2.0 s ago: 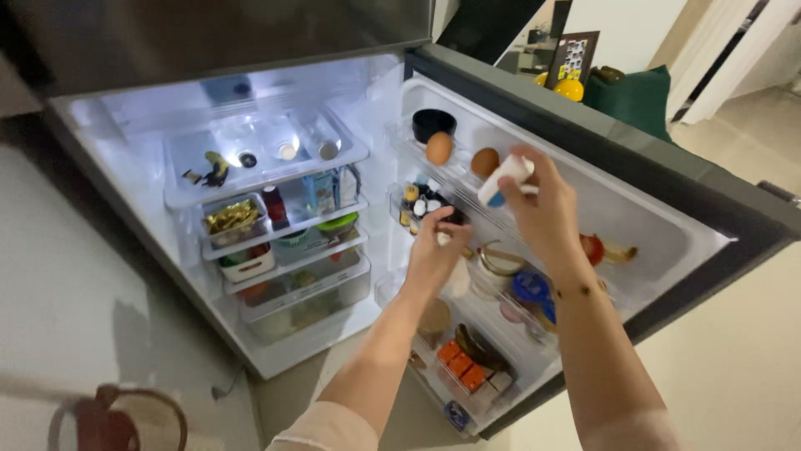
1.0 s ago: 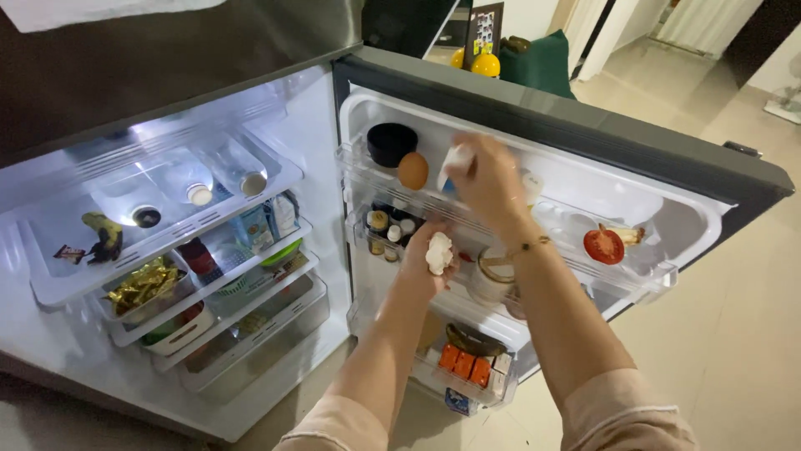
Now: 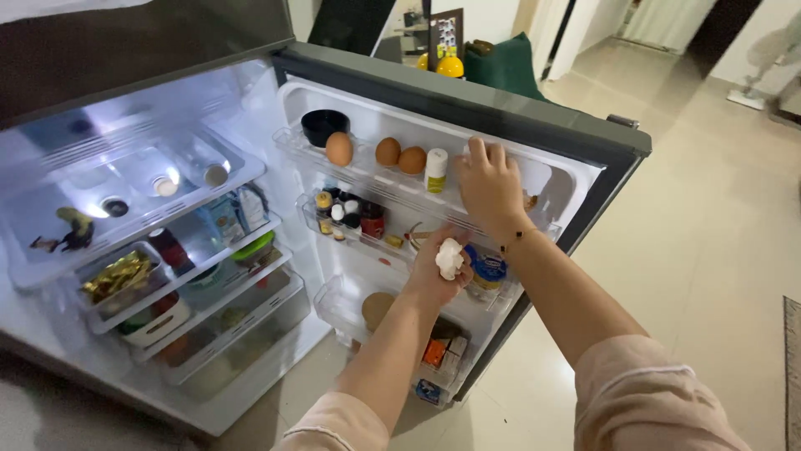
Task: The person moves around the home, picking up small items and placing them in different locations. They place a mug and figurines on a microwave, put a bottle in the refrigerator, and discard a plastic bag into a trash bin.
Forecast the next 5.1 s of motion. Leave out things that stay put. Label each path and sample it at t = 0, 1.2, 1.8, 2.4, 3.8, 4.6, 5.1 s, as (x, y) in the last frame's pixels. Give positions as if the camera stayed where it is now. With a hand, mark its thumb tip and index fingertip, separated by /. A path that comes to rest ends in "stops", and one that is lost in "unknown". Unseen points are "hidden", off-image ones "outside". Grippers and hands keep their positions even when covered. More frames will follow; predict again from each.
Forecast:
gray lower refrigerator door: (432, 219) (517, 230) (409, 214) (152, 159) hidden hidden hidden
crumpled white tissue: (449, 258) (448, 258) (296, 256) (98, 205) (596, 196) (727, 201) (696, 175)
left hand: (449, 229)/(460, 233) (451, 223)/(448, 235) (288, 212)/(279, 199) (91, 169)/(56, 152) (593, 179)/(599, 184) (722, 205)/(713, 200) (703, 168)/(704, 157)
right hand: (466, 179)/(462, 164) (464, 174)/(458, 171) (444, 205)/(459, 158) (171, 230)/(120, 164) (606, 196)/(602, 190) (779, 202)/(757, 198) (711, 166)/(698, 171)

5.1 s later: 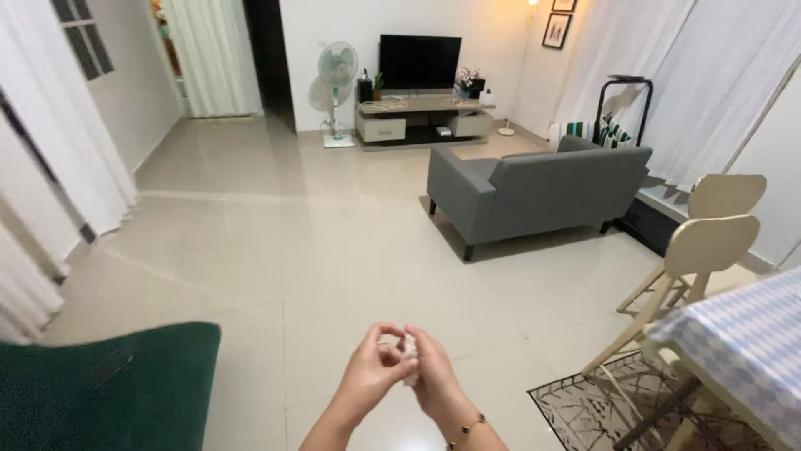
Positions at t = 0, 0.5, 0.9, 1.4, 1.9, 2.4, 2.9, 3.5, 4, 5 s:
crumpled white tissue: (409, 356) (517, 334) (431, 252) (468, 222) (441, 184) (488, 188) (463, 155) (507, 174) (497, 178) (503, 215)
white square organizer box with remotes: (487, 98) (487, 98) (487, 98) (487, 98) (487, 98) (487, 98) (487, 98) (487, 98) (487, 98) (478, 176)
left hand: (413, 358)/(400, 332) (508, 312)/(510, 303) (413, 231)/(415, 227) (454, 218)/(457, 217) (412, 170)/(416, 169) (456, 178)/(464, 182) (455, 152)/(460, 155) (489, 166)/(493, 169) (474, 182)/(473, 183) (469, 210)/(456, 204)
right hand: (411, 325)/(403, 333) (514, 298)/(513, 293) (429, 216)/(425, 228) (472, 194)/(463, 204) (441, 162)/(436, 171) (497, 172)/(489, 177) (467, 140)/(463, 146) (509, 156)/(506, 162) (491, 165)/(489, 171) (502, 205)/(498, 206)

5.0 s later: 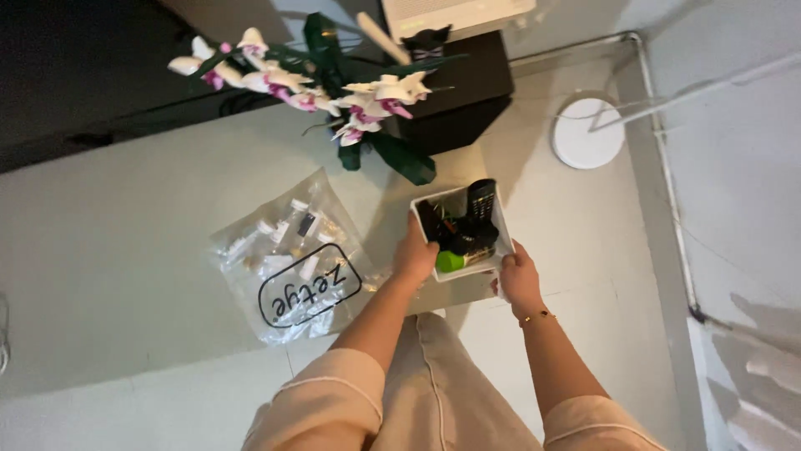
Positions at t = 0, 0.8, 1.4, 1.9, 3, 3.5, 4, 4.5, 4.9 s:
crumpled white tissue: (502, 288) (413, 269) (310, 396) outside hidden hidden hidden hidden hidden
white square organizer box with remotes: (462, 231) (514, 218) (514, 218) hidden hidden hidden hidden hidden hidden
clear Zetye plastic bag of small bottles: (295, 261) (239, 370) outside hidden hidden hidden hidden hidden hidden
left hand: (434, 246)/(408, 208) (281, 311)/(228, 321) (320, 405)/(311, 395) outside unknown
right hand: (508, 257)/(500, 238) (398, 274)/(402, 252) (467, 323)/(474, 321) outside unknown

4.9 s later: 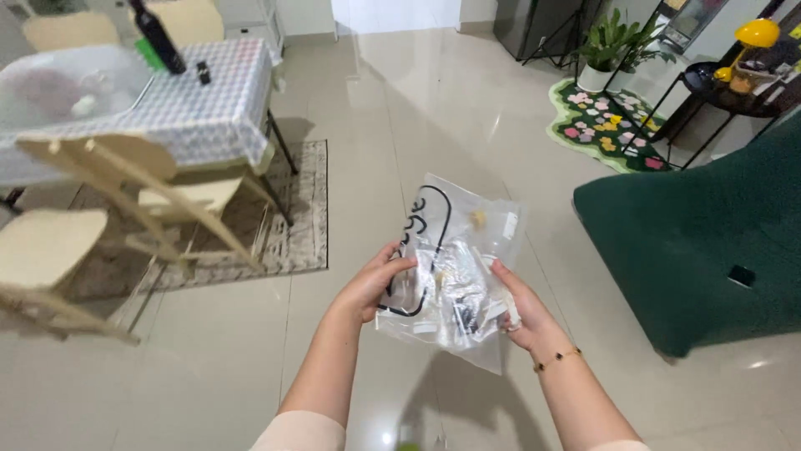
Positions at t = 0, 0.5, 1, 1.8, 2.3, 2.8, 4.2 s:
crumpled white tissue: (511, 316) (495, 193) (438, 125) (421, 46) (415, 26) outside outside
clear Zetye plastic bag of small bottles: (451, 269) (467, 140) (428, 64) (391, 19) (392, 1) outside outside
left hand: (415, 260)/(409, 241) (376, 143)/(403, 141) (393, 101)/(388, 98) (357, 30)/(359, 39) (356, 7)/(361, 17) outside outside
right hand: (496, 263)/(474, 271) (489, 164)/(477, 166) (437, 98)/(446, 89) (422, 24)/(420, 28) (418, 5)/(414, 10) outside outside

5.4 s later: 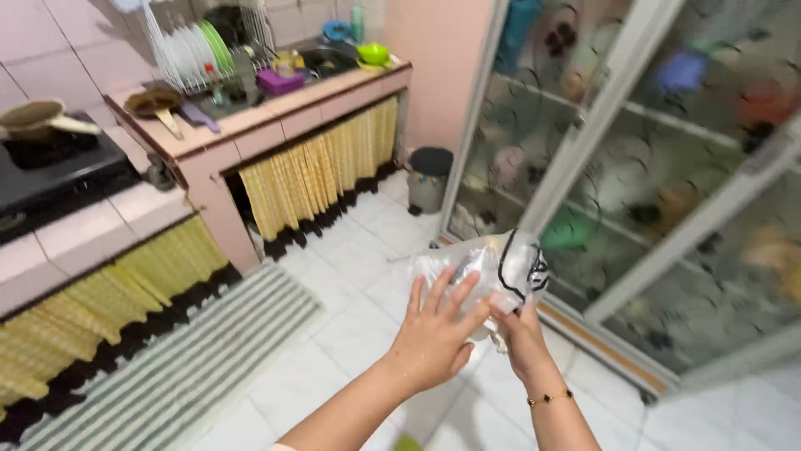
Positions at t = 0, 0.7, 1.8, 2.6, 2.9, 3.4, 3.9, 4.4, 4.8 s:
crumpled white tissue: (497, 337) (394, 213) (205, 312) (225, 379) (279, 363) (363, 337) (388, 278) (452, 277) (528, 271)
clear Zetye plastic bag of small bottles: (486, 276) (380, 191) (226, 277) (248, 356) (301, 345) (418, 316) (418, 316) hidden hidden
left hand: (465, 341)/(492, 295) (347, 159)/(370, 186) (214, 255)/(230, 271) (203, 329)/(212, 330) (202, 337)/(210, 343) (301, 294)/(305, 298) (380, 288)/(384, 290) (454, 278)/(460, 284) (541, 274)/(549, 287)
right hand: (494, 305)/(507, 274) (402, 187)/(388, 197) (230, 279)/(216, 294) (249, 353)/(242, 370) (297, 337)/(304, 360) (370, 323)/(383, 331) (398, 266)/(397, 269) (449, 272)/(463, 275) (525, 258)/(538, 275)

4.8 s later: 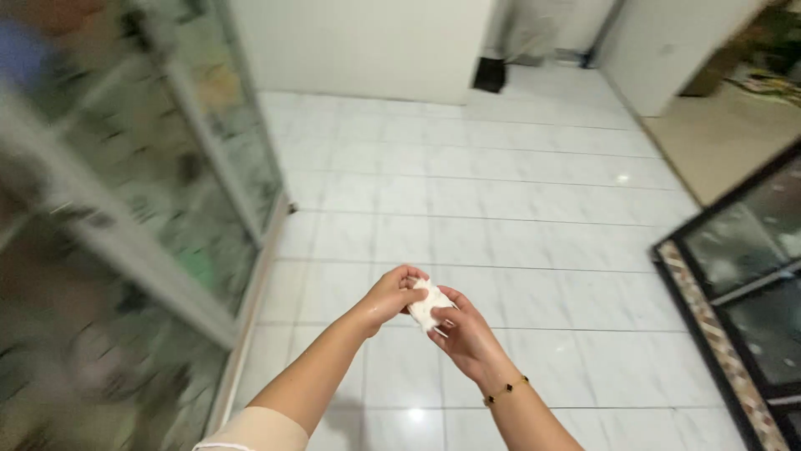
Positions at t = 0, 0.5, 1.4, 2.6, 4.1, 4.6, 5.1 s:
crumpled white tissue: (429, 306) (543, 251) (687, 156) outside outside outside outside
left hand: (427, 288)/(427, 279) (538, 241)/(545, 233) (697, 158)/(692, 168) outside outside outside outside
right hand: (436, 309)/(436, 290) (555, 245)/(552, 237) (703, 155)/(697, 148) outside outside outside outside

